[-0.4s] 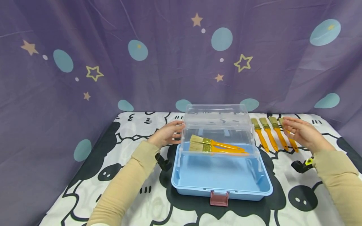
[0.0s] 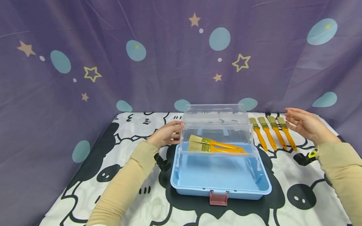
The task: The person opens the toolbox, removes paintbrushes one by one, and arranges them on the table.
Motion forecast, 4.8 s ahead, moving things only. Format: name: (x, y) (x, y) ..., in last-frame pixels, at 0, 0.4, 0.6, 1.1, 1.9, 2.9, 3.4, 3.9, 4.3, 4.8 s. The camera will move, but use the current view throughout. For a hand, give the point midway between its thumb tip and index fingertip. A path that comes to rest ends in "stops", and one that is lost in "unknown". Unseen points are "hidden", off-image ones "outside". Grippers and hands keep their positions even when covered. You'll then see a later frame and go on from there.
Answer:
right hand: (283, 110) (278, 102) (270, 98) (248, 101) (219, 125) (212, 141) stops

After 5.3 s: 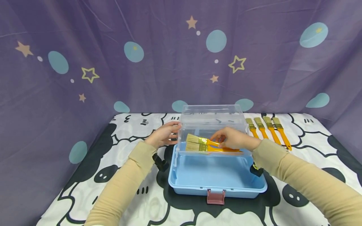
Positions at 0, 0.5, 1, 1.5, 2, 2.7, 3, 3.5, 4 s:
orange-handled paintbrush: (214, 143) (214, 144) (214, 144) (214, 143) (213, 140) (213, 140) (214, 138) (215, 136) (218, 135)
right hand: (210, 144) (210, 144) (211, 144) (211, 143) (211, 140) (212, 140) (212, 139) (214, 138) (217, 138)

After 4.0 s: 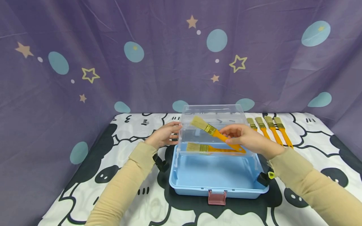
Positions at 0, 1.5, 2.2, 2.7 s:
orange-handled paintbrush: (219, 135) (241, 132) (251, 125) (259, 121)
right hand: (218, 138) (240, 135) (249, 128) (257, 123)

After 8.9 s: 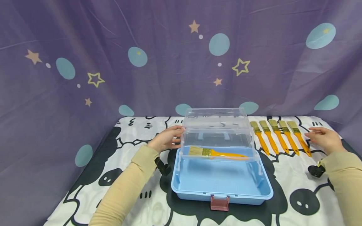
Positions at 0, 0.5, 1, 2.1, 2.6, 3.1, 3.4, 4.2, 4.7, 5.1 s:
right hand: (303, 132) (294, 129) (281, 130) (267, 132) (264, 131) (263, 125) (259, 123) (239, 120) (231, 126) (228, 129)

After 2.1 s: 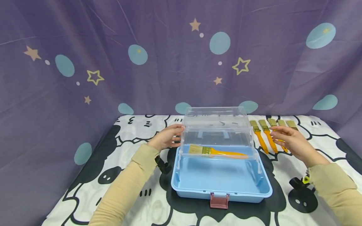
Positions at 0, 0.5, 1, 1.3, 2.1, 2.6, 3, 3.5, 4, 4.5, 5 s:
right hand: (266, 131) (264, 130) (263, 124) (259, 122) (239, 119) (231, 125) (228, 128) (223, 135) (220, 142) (219, 145) (220, 147)

